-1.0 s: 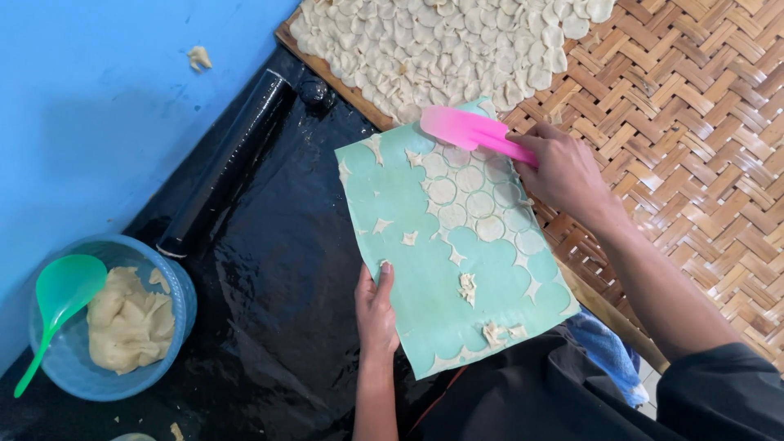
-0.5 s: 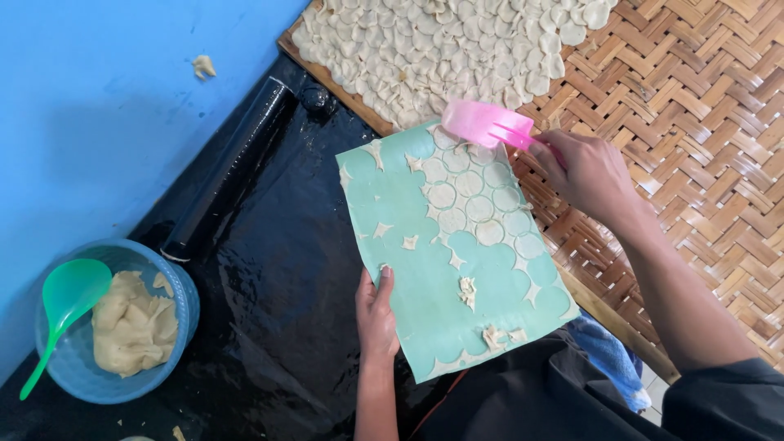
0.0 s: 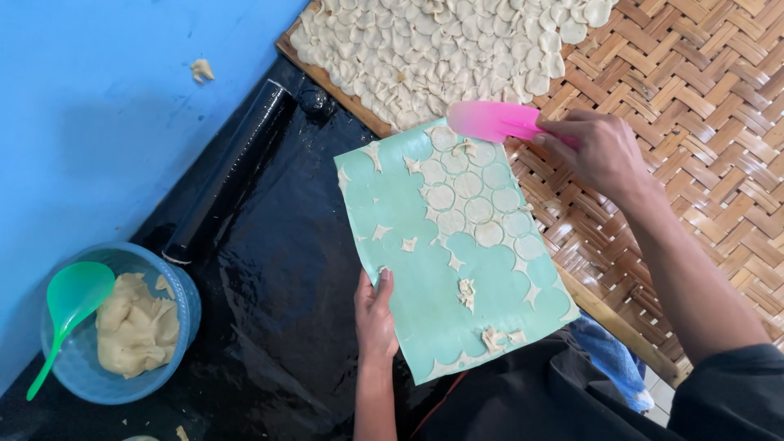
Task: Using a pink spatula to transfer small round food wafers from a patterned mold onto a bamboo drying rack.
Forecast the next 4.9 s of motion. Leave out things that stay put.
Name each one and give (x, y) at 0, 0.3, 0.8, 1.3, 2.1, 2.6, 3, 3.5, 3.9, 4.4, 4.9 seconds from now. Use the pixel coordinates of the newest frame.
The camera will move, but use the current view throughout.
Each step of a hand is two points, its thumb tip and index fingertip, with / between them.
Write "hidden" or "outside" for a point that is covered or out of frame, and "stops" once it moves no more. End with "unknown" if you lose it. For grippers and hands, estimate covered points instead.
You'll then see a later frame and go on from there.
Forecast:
pink spatula: (500, 121) (492, 124) (531, 91) (598, 95) (552, 150) (524, 190) (516, 194) (507, 200) (557, 151) (620, 85) (619, 96)
mint green mold sheet: (452, 245) (451, 246) (455, 247) (484, 255) (466, 245) (467, 238) (468, 240) stops
small round dough wafer: (443, 138) (442, 139) (483, 82) (554, 75) hidden hidden hidden hidden hidden hidden hidden
small round dough wafer: (440, 197) (440, 197) (440, 197) (440, 197) (440, 197) (440, 197) (440, 197) (459, 194) (514, 135) (580, 61) (572, 69)
left hand: (387, 270)/(387, 248) (386, 270)/(387, 248) (389, 272)/(390, 251) (401, 268)/(409, 247) (387, 256)/(393, 236) stops
right hand: (539, 139)/(541, 125) (533, 137)/(535, 126) (569, 119)/(563, 126) (628, 131)/(628, 129) (595, 191)/(590, 170) (559, 226)/(557, 202) (553, 226)/(552, 208) (553, 228)/(547, 213) (595, 194)/(588, 181) (638, 128)/(643, 119) (642, 148)/(647, 124)

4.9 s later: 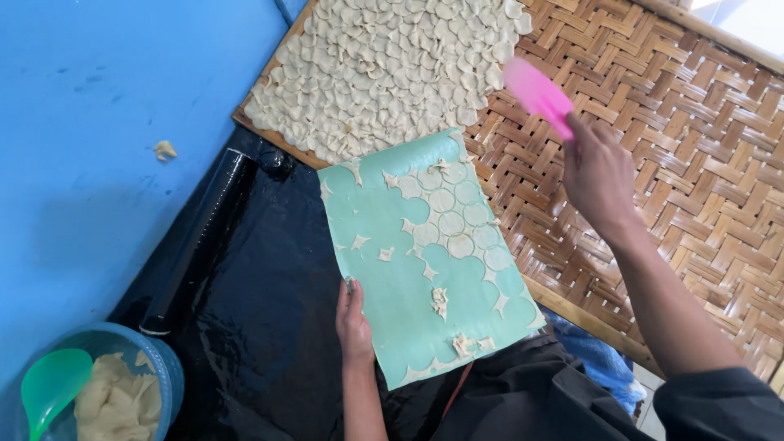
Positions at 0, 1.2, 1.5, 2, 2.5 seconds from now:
pink spatula: (540, 96) (434, 169) (462, 148) (452, 170) (458, 171)
right hand: (569, 140)/(570, 117) (480, 198)/(467, 181) (503, 187)/(500, 165) (503, 198)/(490, 181) (501, 205)/(494, 185)

